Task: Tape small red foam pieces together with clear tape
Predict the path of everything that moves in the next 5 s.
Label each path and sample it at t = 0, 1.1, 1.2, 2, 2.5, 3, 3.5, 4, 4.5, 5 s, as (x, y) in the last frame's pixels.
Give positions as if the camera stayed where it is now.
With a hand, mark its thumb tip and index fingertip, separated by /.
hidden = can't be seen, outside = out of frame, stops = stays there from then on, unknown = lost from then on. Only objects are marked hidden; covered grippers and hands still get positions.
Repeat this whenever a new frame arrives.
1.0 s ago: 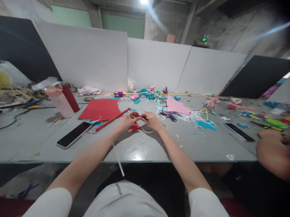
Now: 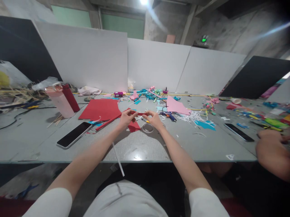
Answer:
small folded red foam piece: (141, 114) (140, 113) (140, 113) (141, 114) (141, 117) stops
left hand: (139, 112)/(137, 113) (138, 112)/(137, 113) (138, 112)/(137, 113) (139, 113)/(138, 114) (142, 117)/(140, 120) (141, 118)/(140, 122) (140, 121)/(140, 123) (140, 120)/(139, 122) (139, 120)/(138, 122) (135, 118)/(138, 119)
right hand: (142, 116)/(143, 115) (144, 114)/(143, 112) (144, 113)/(143, 112) (144, 112)/(144, 114) (142, 116)/(142, 118) (142, 118)/(142, 120) (142, 121)/(140, 122) (144, 120)/(142, 122) stops

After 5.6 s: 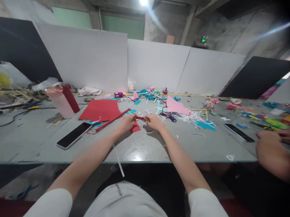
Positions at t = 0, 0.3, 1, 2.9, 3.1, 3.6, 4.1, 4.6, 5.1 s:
right hand: (145, 119)/(144, 122) (143, 120)/(142, 123) (142, 122)/(141, 124) (144, 118)/(144, 122) (143, 119)/(143, 123) (142, 122)/(141, 124) (140, 122)/(140, 124) stops

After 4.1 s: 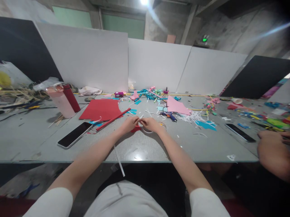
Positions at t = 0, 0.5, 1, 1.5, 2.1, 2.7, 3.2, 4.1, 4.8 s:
small folded red foam piece: (140, 121) (141, 120) (141, 120) (140, 121) (140, 120) (140, 119) (141, 118) (148, 109) (149, 109)
long red foam strip: (114, 119) (114, 119) (114, 119) (114, 119) (114, 119) (114, 119) (113, 119) (125, 115) (126, 115)
left hand: (140, 120)/(139, 124) (139, 119)/(138, 123) (139, 120)/(138, 122) (139, 120)/(139, 121) (138, 119)/(139, 121) (137, 116)/(136, 119) (129, 112)/(130, 113) (131, 113)/(133, 112) (132, 114)/(134, 112)
right hand: (141, 122)/(140, 124) (141, 122)/(141, 122) (141, 123)/(141, 122) (140, 122)/(139, 122) (140, 122)/(139, 122) (141, 121)/(140, 122) (143, 120)/(142, 122) (149, 112)/(147, 108) (151, 112)/(149, 108)

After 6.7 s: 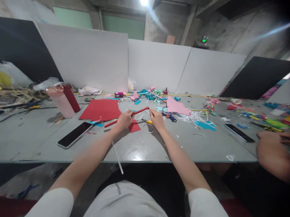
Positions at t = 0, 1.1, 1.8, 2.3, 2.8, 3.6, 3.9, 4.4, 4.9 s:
small folded red foam piece: (150, 110) (149, 111) (150, 112) (150, 111) (149, 111) (143, 117) stops
long red foam strip: (127, 116) (127, 117) (127, 117) (128, 116) (127, 111) (131, 111) stops
left hand: (134, 115)/(136, 114) (134, 116)/(136, 114) (135, 116)/(137, 114) (135, 116)/(137, 114) (131, 113)/(135, 111) (137, 115)/(138, 116) (141, 116)/(138, 114) stops
right hand: (150, 111)/(147, 110) (149, 112)/(148, 115) (148, 111)/(148, 116) (149, 110)/(149, 113) (148, 111)/(147, 110) (141, 115)/(141, 116) (140, 116)/(140, 117) stops

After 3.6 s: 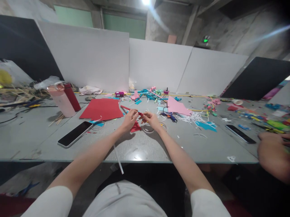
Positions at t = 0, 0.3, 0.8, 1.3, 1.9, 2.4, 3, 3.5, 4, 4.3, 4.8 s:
long red foam strip: (132, 111) (132, 111) (133, 111) (133, 110) (138, 112) stops

